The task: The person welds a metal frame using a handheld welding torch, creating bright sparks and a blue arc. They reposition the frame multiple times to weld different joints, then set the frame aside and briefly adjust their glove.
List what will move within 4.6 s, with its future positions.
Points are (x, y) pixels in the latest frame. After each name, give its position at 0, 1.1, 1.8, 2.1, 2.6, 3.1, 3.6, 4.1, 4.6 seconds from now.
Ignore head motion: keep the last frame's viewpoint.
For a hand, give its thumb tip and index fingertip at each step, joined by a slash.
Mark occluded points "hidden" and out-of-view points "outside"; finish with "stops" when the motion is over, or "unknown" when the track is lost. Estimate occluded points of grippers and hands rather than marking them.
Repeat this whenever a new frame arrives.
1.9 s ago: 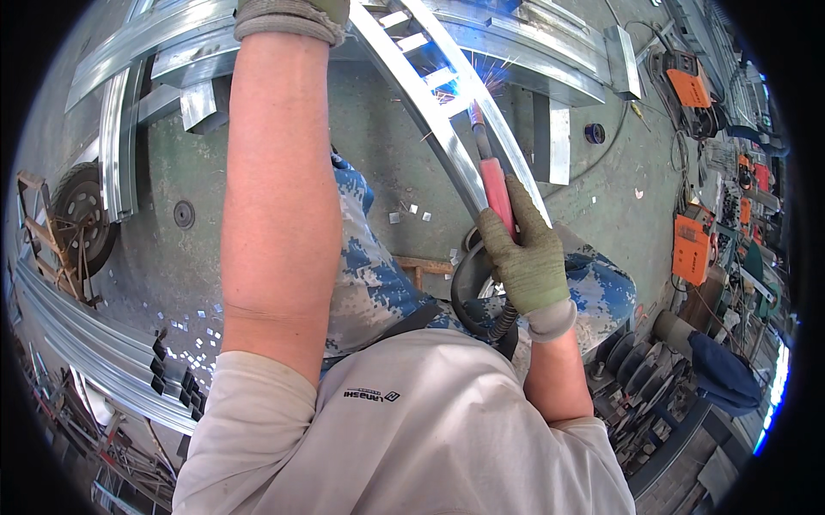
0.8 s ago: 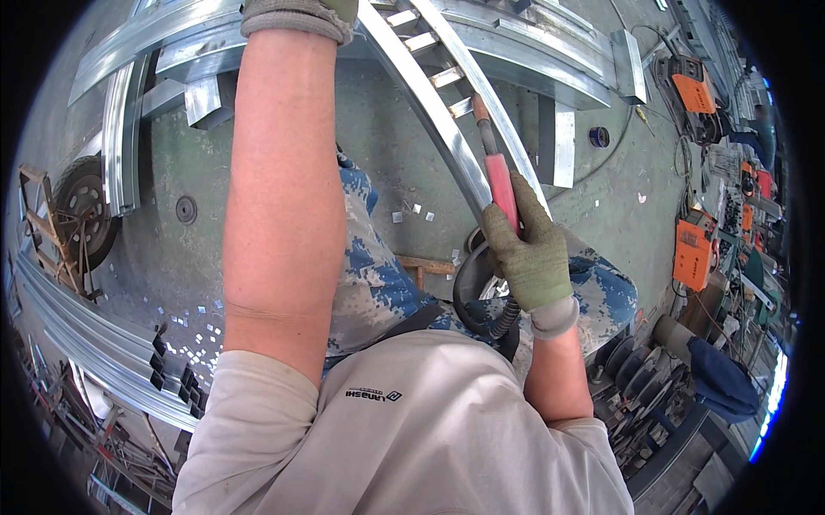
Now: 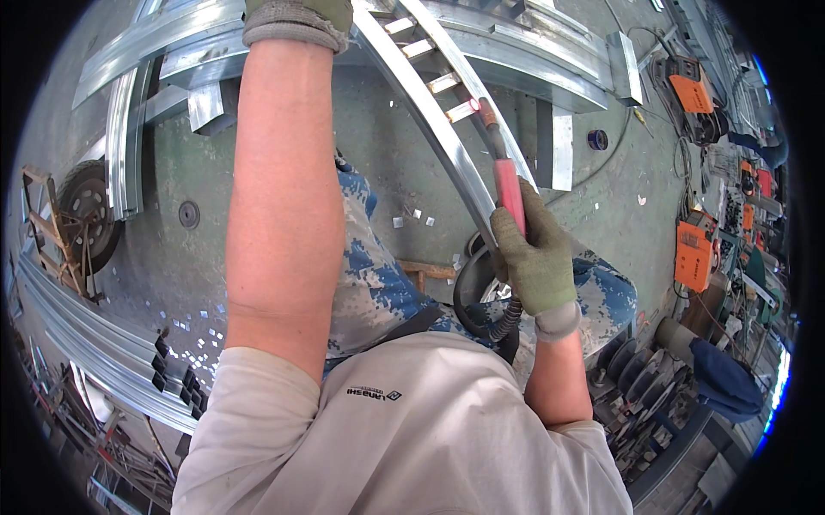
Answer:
ladder-like silver metal frame: (429, 66) (414, 59) (413, 62) (416, 65) (432, 65) (429, 65) (427, 66) (414, 65) (412, 59)
red-handled welding torch: (508, 182) (645, 240) (671, 226) (660, 199) (682, 206) (621, 207) (591, 209) (594, 218) (594, 218)
left hand: outside outside outside outside outside outside outside (367, 39)/(327, 40) (444, 172)/(437, 177)
right hand: (495, 217)/(506, 189) (639, 242)/(632, 225) (668, 212)/(669, 212) (649, 194)/(654, 189) (669, 199)/(684, 206) (624, 192)/(622, 188) (597, 176)/(596, 175) (488, 228)/(494, 206) (463, 242)/(461, 232)

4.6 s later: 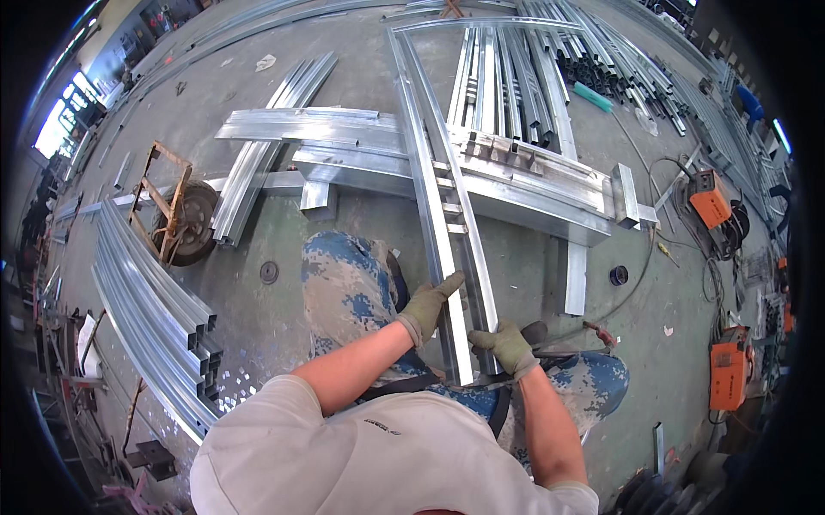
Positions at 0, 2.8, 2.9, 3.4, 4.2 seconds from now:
ladder-like silver metal frame: (449, 194) (456, 188) (448, 191) (470, 194) (461, 197)
left hand: (460, 275)/(459, 285) (464, 304)/(473, 302) (474, 301)/(481, 300) (511, 295)/(504, 301) (484, 306)/(474, 308)
right hand: (470, 335)/(472, 333) (480, 343)/(504, 319) (486, 341)/(506, 316) (523, 329)/(546, 299) (497, 342)/(524, 311)

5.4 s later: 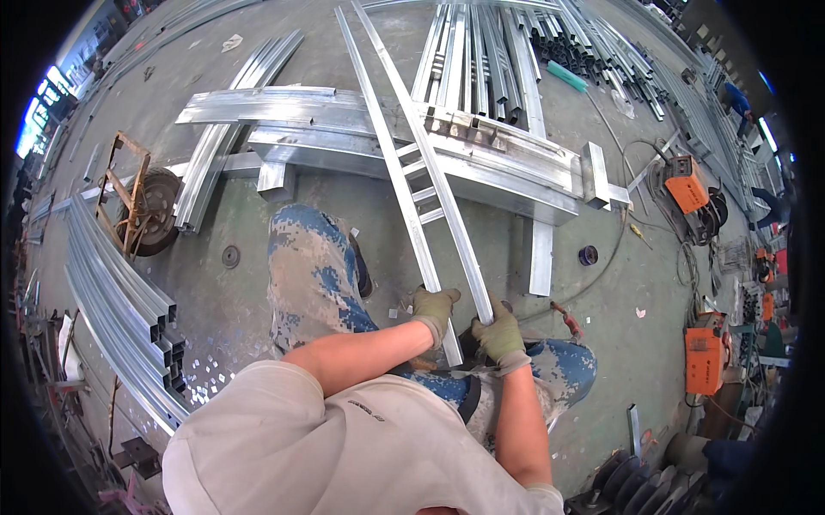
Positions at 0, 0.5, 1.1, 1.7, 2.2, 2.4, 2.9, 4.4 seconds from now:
red-handled welding torch: (571, 322) (571, 322) (571, 322) (571, 322) (572, 319) (566, 315) (571, 296) (567, 177)
left hand: (455, 293)/(441, 294) (447, 275)/(432, 275) (436, 270)/(429, 266) (429, 264)/(424, 260) (422, 258)/(419, 258) (422, 258)/(419, 257) (420, 257)/(418, 256) (468, 272)/(474, 245)
right hand: (474, 320)/(484, 296) (471, 302)/(482, 285) (502, 316)/(505, 313) (524, 325)/(528, 320) (555, 338)/(551, 307) (551, 333)/(549, 306) (569, 286)/(568, 286) (578, 198)/(563, 186)

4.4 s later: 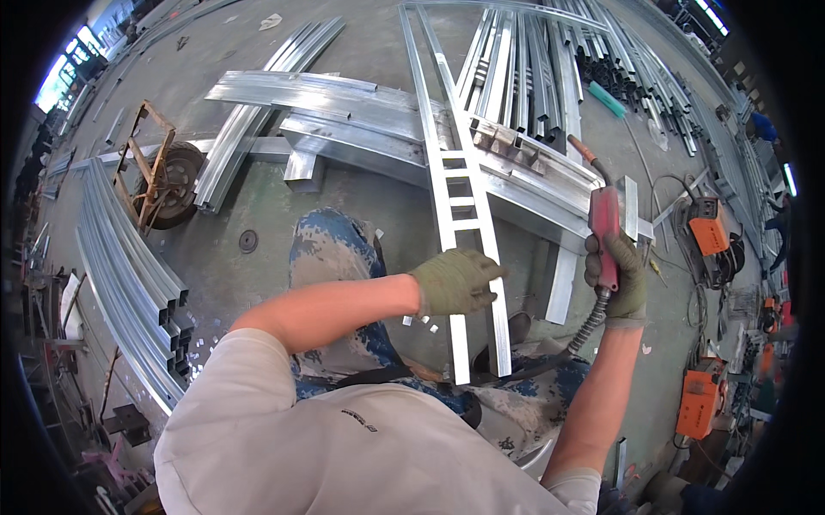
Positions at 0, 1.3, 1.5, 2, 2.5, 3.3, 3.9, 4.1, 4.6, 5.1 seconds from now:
ladder-like silver metal frame: (459, 187) (453, 206) stops
red-handled welding torch: (605, 219) (499, 195) (494, 190) stops
left hand: (490, 297)/(500, 269) (477, 328)/(479, 329) (478, 329)/(480, 329) (481, 325)/(484, 328) (485, 326)/(486, 329) stops
right hand: (611, 241)/(597, 224) (511, 201)/(497, 207) (504, 199)/(491, 204) (499, 199)/(487, 204) stops

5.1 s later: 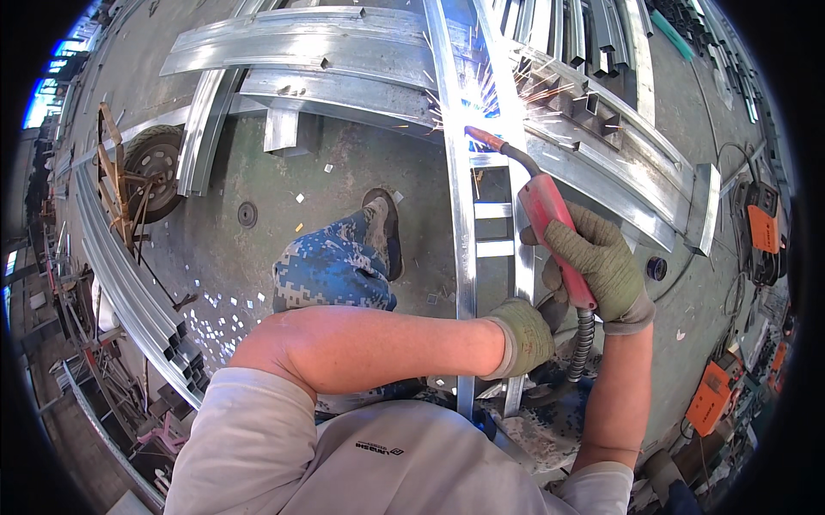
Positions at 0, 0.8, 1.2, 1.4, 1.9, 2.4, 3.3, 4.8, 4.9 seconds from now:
red-handled welding torch: (544, 206) (547, 205) (551, 202) (546, 207) (558, 235) (547, 238) stops
left hand: (515, 353)/(519, 352) (516, 353)/(519, 353) (515, 352)/(518, 353) (516, 352)/(518, 353) (521, 351)/(524, 349) (539, 350)/(548, 343) (532, 349)/(543, 344) (526, 349)/(537, 344) (526, 349)/(535, 345)
right hand: (552, 225)/(538, 210) (557, 224)/(541, 209) (560, 220)/(545, 205) (559, 225)/(541, 210) (569, 258)/(552, 237) (557, 260)/(540, 259) stops

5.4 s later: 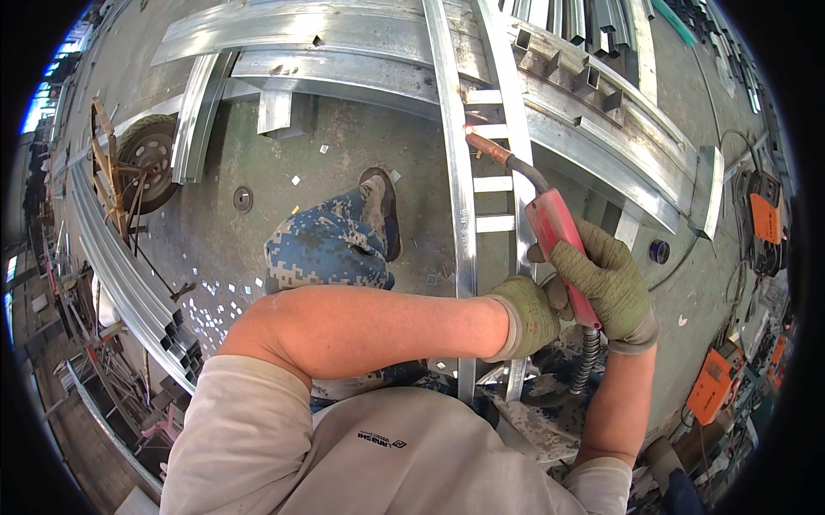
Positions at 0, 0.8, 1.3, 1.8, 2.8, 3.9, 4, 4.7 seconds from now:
red-handled welding torch: (550, 220) (554, 220) (558, 223) (560, 266) (557, 271) stops
left hand: (536, 328)/(552, 318) (535, 331)/(553, 315) (531, 333)/(542, 325) (514, 347)/(523, 343) (540, 339)/(544, 330) (534, 341)/(538, 333) stops
right hand: (557, 245)/(545, 232) (561, 249)/(549, 227) (565, 252)/(552, 232) (564, 295)/(555, 277) (558, 299)/(554, 272) stops

